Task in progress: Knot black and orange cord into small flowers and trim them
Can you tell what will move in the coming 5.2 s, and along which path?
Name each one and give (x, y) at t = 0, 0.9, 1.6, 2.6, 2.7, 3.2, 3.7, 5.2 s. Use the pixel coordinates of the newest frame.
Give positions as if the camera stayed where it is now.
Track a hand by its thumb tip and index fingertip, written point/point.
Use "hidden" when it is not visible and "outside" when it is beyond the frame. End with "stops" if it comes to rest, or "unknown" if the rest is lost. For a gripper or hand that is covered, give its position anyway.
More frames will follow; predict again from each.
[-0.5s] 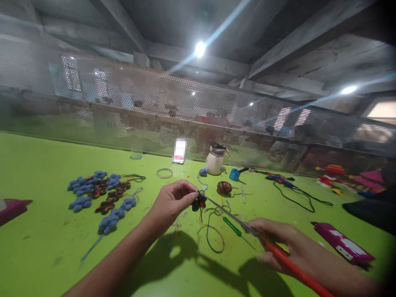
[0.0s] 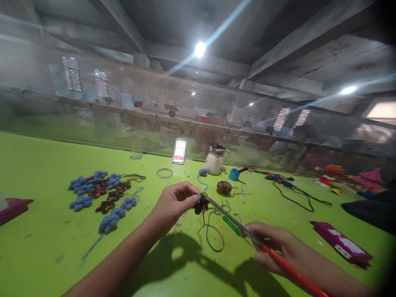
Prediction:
large scissors with red and yellow handles: (260, 245) (249, 238) (245, 241) (249, 236) (251, 231) (232, 237) (228, 232) (228, 232)
black and orange cord flower: (201, 205) (206, 212) (206, 211) (205, 210) (205, 210) (207, 211) stops
left hand: (202, 197)/(202, 200) (207, 203)/(205, 207) (206, 202)/(205, 205) (205, 200)/(203, 203) (205, 200)/(204, 202) (208, 203)/(209, 204) (209, 206)/(210, 206) (208, 209)/(205, 210)
right hand: (251, 255)/(244, 244) (241, 252)/(234, 234) (233, 247)/(228, 235) (235, 238)/(232, 229) (237, 233)/(236, 224) (233, 233)/(229, 226) (212, 207)/(205, 203) (212, 205)/(210, 205)

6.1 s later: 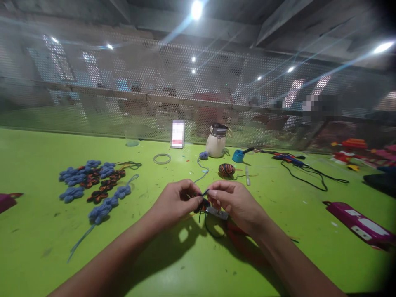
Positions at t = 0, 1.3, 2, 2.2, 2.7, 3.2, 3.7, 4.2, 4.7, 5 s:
left hand: (204, 200)/(201, 199) (199, 201)/(202, 204) (204, 200)/(202, 198) (205, 201)/(202, 199) (205, 201)/(201, 200) (204, 201)/(203, 199) (203, 198)/(201, 198) (201, 196)/(199, 197) (200, 194)/(197, 195) (200, 191)/(198, 197)

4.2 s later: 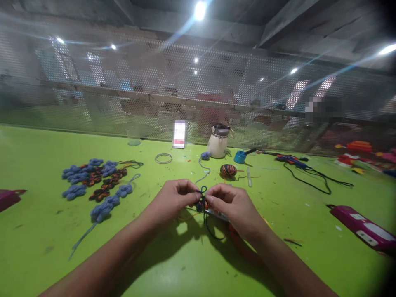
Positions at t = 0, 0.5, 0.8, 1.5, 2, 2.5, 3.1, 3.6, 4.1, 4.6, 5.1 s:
right hand: (205, 198)/(207, 200) (206, 197)/(208, 200) (206, 196)/(207, 198) (207, 199)/(206, 200) (208, 198)/(210, 199) (208, 197)/(210, 199) (208, 197)/(209, 199) (211, 190)/(211, 200) (212, 187)/(210, 198) (211, 191)/(211, 199) (210, 194)/(210, 201)

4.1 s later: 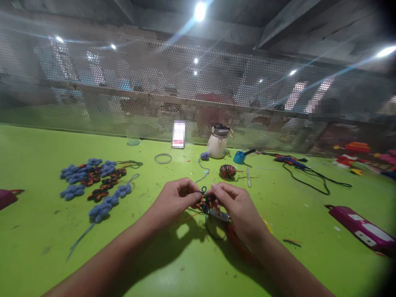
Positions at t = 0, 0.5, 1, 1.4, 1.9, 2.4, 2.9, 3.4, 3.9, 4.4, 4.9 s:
right hand: (212, 187)/(209, 199) (211, 192)/(210, 199) (209, 194)/(209, 201) (209, 196)/(207, 201) (210, 197)/(210, 202) (213, 192)/(213, 196) (208, 192)/(207, 196) (210, 192)/(212, 197) (210, 192)/(210, 197) (213, 186)/(207, 195) (206, 197)/(212, 201)

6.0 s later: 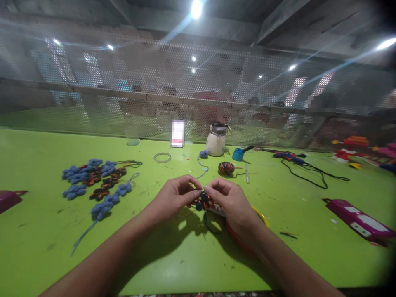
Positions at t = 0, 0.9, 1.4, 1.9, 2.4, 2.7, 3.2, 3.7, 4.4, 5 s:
black and orange cord flower: (203, 200) (201, 204) (201, 205) (203, 202) (201, 202) (202, 202) (201, 201) (197, 188) (204, 189) (201, 187)
left hand: (204, 194)/(203, 191) (203, 193)/(202, 197) (204, 194)/(204, 199) (206, 199)/(205, 199) (202, 199)/(202, 199) (203, 199)/(202, 199) (204, 197)/(201, 197) (197, 188)/(195, 185) (197, 192)/(200, 183) (201, 190)/(202, 179)
right hand: (204, 188)/(209, 195) (203, 192)/(208, 197) (205, 188)/(210, 194) (206, 188)/(210, 194) (205, 193)/(211, 185) (209, 190)/(212, 183) (209, 190)/(211, 182) (204, 197)/(202, 186) (211, 191)/(207, 185) (212, 191)/(206, 180)

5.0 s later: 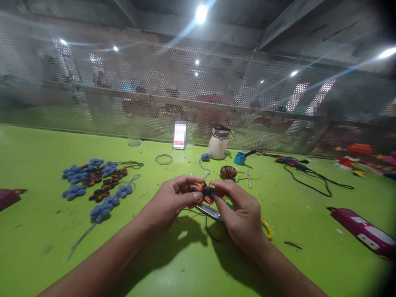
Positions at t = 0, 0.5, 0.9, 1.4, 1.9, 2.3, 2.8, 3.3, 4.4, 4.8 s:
black and orange cord flower: (204, 192) (201, 191) (197, 187) (199, 189) (198, 188) (197, 186) (196, 195) (199, 193) (202, 209) (203, 198)
left hand: (204, 196)/(205, 184) (200, 193)/(199, 182) (197, 187)/(192, 181) (200, 193)/(196, 184) (199, 193)/(196, 183) (199, 191)/(195, 180) (196, 203)/(199, 186) (200, 194)/(198, 188) (205, 212)/(210, 205) (203, 200)/(207, 195)
right hand: (216, 197)/(210, 186) (210, 199)/(206, 203) (215, 193)/(212, 190) (203, 199)/(204, 200) (208, 196)/(207, 198) (205, 196)/(203, 196) (203, 203)/(203, 203) (208, 201)/(206, 196) (211, 207)/(213, 205) (214, 192)/(212, 197)

